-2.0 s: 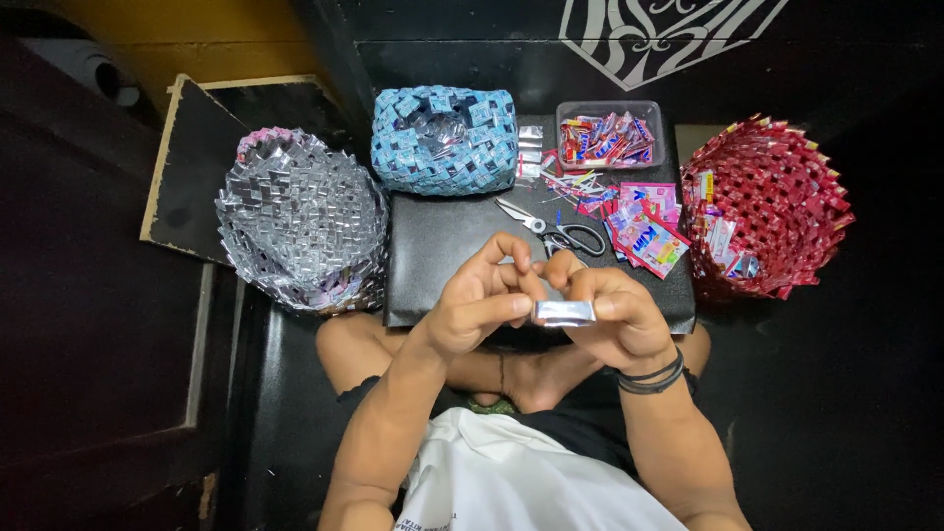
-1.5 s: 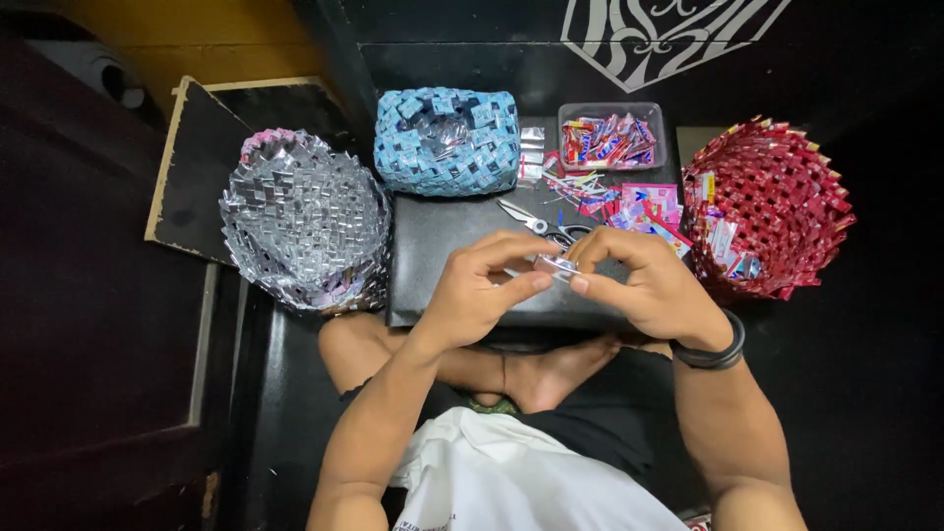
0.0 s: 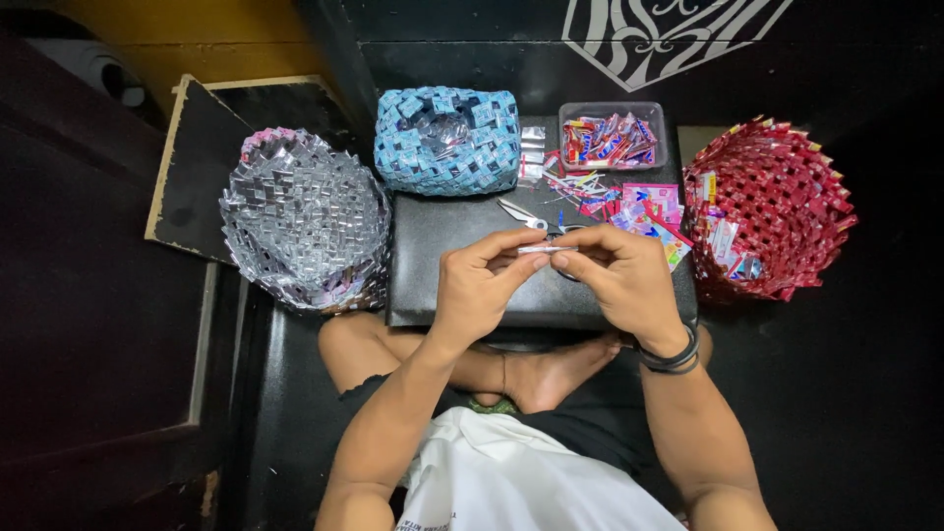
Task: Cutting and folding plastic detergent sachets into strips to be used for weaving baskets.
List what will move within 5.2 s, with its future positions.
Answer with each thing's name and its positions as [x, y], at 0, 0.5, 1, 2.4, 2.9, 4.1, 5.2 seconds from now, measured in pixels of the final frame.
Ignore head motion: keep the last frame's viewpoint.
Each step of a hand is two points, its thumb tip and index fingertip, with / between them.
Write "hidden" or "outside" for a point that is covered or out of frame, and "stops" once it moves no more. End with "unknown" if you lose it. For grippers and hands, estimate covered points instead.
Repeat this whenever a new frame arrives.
left hand: [545, 258]/[543, 234] [541, 263]/[543, 245] [546, 263]/[546, 244] [549, 267]/[548, 249] [545, 267]/[545, 257] [530, 257]/[527, 245] [553, 269]/[552, 262]
right hand: [556, 257]/[557, 236] [560, 262]/[559, 241] [559, 262]/[560, 246] [566, 261]/[566, 253] [574, 261]/[571, 259] [571, 255]/[568, 246] [571, 263]/[566, 263]

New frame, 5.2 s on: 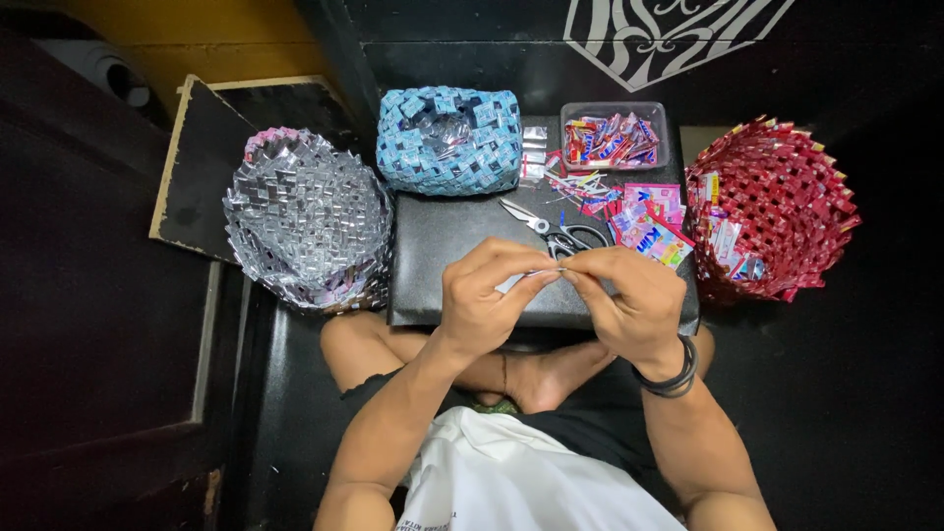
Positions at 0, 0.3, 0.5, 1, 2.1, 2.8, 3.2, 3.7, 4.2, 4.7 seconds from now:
silver folded sachet strip: [552, 268] [550, 265] [544, 254] [523, 235] [534, 277] [479, 132] hidden hidden hidden hidden
pink Klin detergent sachet: [658, 243] [658, 243] [658, 243] [658, 243] [658, 243] [658, 243] [658, 243] [659, 242] [665, 243] [609, 242]
left hand: [553, 270]/[552, 263] [539, 265]/[539, 260] [530, 252]/[532, 254] [504, 233]/[509, 239] [519, 281]/[517, 281] [434, 242]/[425, 252] [439, 241]/[435, 252] [447, 242]/[441, 252] [443, 240]/[437, 250] [578, 265]/[558, 224]
right hand: [571, 264]/[566, 264] [573, 261]/[568, 257] [571, 252]/[568, 253] [556, 232]/[546, 240] [547, 282]/[543, 287] [470, 146]/[474, 132] [615, 207]/[618, 200] [642, 269]/[678, 233] [663, 246]/[673, 243] [618, 249]/[618, 244]

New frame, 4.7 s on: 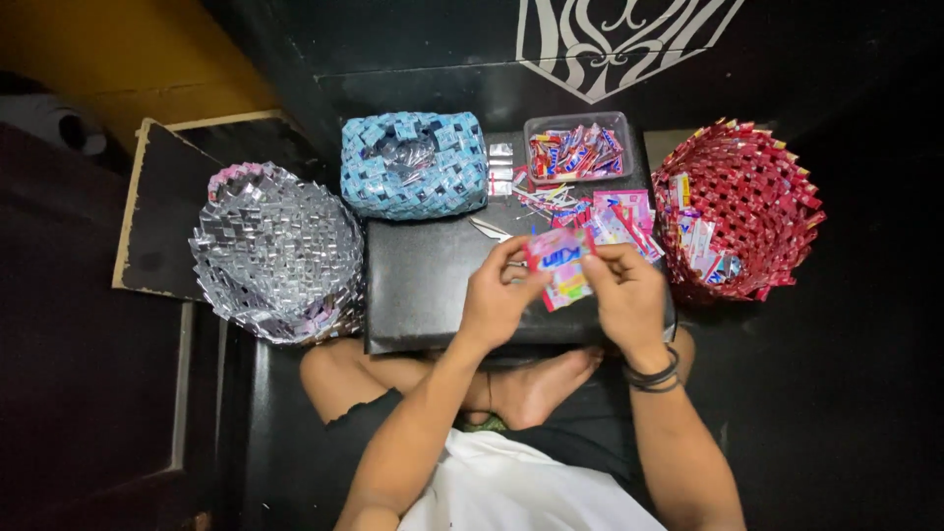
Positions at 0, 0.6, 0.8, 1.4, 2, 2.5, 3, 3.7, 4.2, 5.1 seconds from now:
pink Klin detergent sachet: [561, 267] [510, 266] [511, 263] [480, 260] [472, 281] [502, 280] [502, 279] [464, 275] [421, 273] [382, 278]
black and white scissors: [506, 240] [506, 240] [506, 240] [506, 240] [506, 240] [506, 240] [506, 240] [506, 240] [506, 240] [523, 255]
left hand: [550, 279]/[528, 240] [506, 251]/[493, 234] [510, 259]/[492, 236] [493, 267]/[481, 255] [470, 244]/[465, 233] [504, 272]/[493, 261] [499, 272]/[488, 262] [519, 288]/[504, 267] [489, 254]/[487, 273] [480, 256]/[472, 259]
right hand: [587, 261]/[587, 256] [565, 266]/[563, 253] [566, 257]/[566, 253] [540, 264]/[538, 257] [546, 262]/[543, 264] [546, 261]/[555, 239] [556, 258]/[557, 259] [534, 270]/[532, 281] [534, 261]/[539, 254] [542, 272]/[548, 254]

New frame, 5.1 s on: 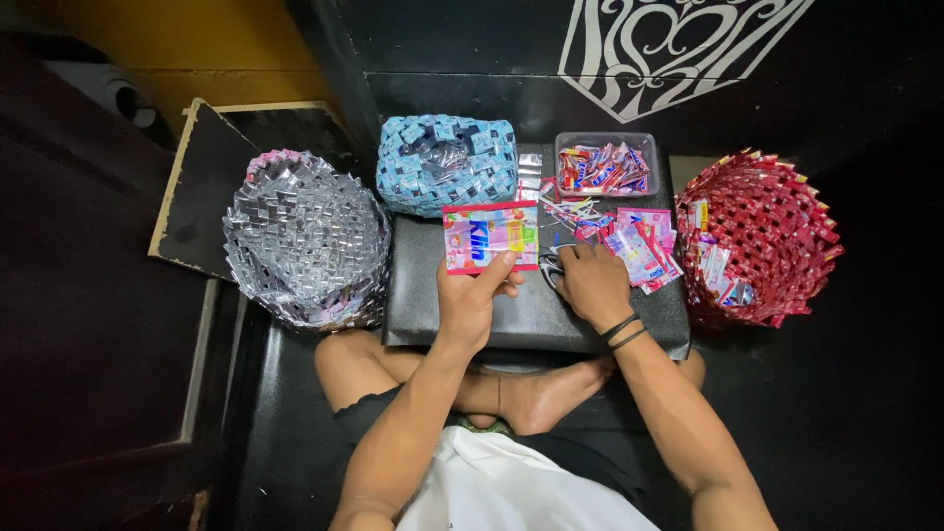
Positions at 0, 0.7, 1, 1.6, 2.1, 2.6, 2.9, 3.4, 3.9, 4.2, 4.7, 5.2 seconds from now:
black and white scissors: [549, 260] [596, 282] [562, 307] [560, 307] [563, 311] stops
left hand: [514, 253]/[505, 256] [520, 249]/[505, 240] [524, 257]/[503, 237] [525, 266]/[499, 236] [524, 268]/[498, 236] [530, 270]/[504, 238] [531, 269]/[503, 237] [533, 272]/[504, 237] stops
right hand: [563, 280]/[570, 262] [563, 327]/[569, 284] [535, 363]/[539, 306] [542, 368]/[536, 308] [544, 376]/[538, 309] [546, 371]/[539, 306] [548, 371]/[538, 307] [545, 367]/[539, 309] stops

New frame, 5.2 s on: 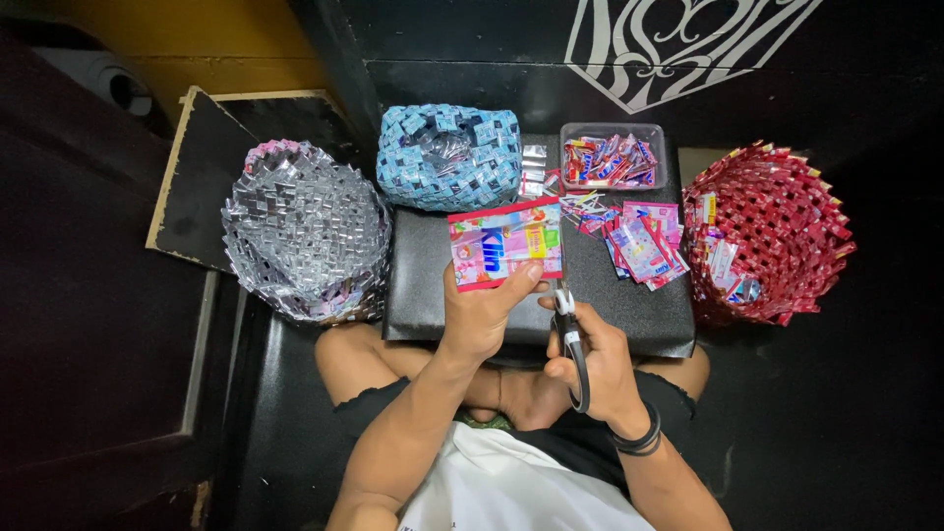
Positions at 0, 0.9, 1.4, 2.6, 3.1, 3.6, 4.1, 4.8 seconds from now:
pink Klin detergent sachet: [504, 245] [512, 250] [523, 252] [558, 238] [560, 258] [550, 244] [544, 252] [557, 190]
black and white scissors: [566, 311] [572, 309] [582, 306] [612, 278] [661, 237] [638, 232] [614, 211] [657, 174]
left hand: [535, 274]/[509, 236] [545, 281]/[524, 247] [556, 283]/[534, 245] [590, 264]/[568, 237] [585, 285]/[565, 263] [536, 236]/[531, 239] [557, 238]/[550, 213] [564, 213]/[544, 206]
right hand: [538, 368]/[541, 307] [539, 359]/[545, 307] [551, 349]/[557, 305] [587, 310]/[597, 280] [624, 263]/[633, 229] [589, 259]/[612, 230] [578, 246]/[597, 213] [630, 185]/[635, 173]

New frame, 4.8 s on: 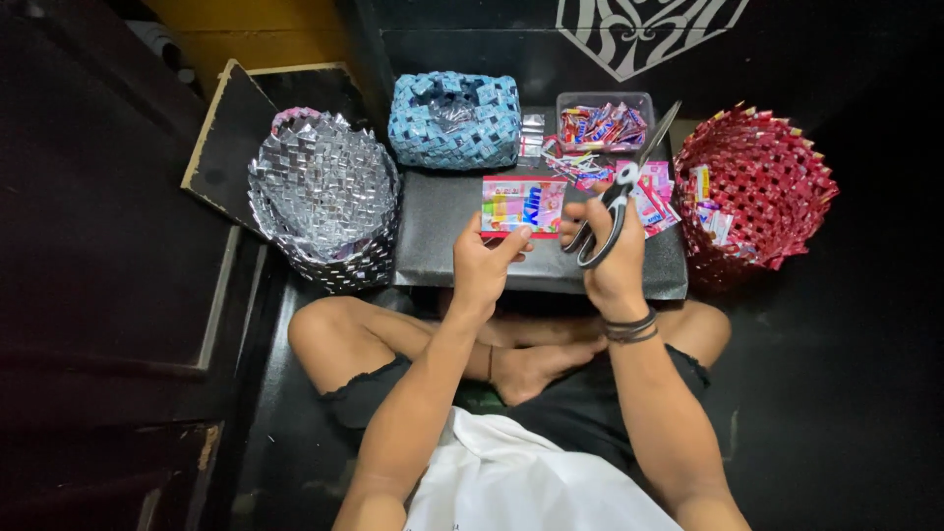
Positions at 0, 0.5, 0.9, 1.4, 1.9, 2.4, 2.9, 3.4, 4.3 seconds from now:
black and white scissors: [621, 186] [603, 157] [590, 145] [603, 136] [591, 261] [563, 284] stops
left hand: [532, 231]/[512, 225] [521, 225]/[504, 217] [530, 220]/[518, 228] [545, 225]/[527, 227] [546, 217]/[523, 214] [546, 225]/[524, 219] stops
right hand: [595, 199]/[600, 185] [560, 183]/[586, 155] [544, 182]/[565, 153] [556, 167]/[580, 137] [560, 295]/[568, 262] [544, 328]/[542, 287] [545, 329]/[543, 286] [544, 324]/[542, 285] [542, 322]/[546, 287]

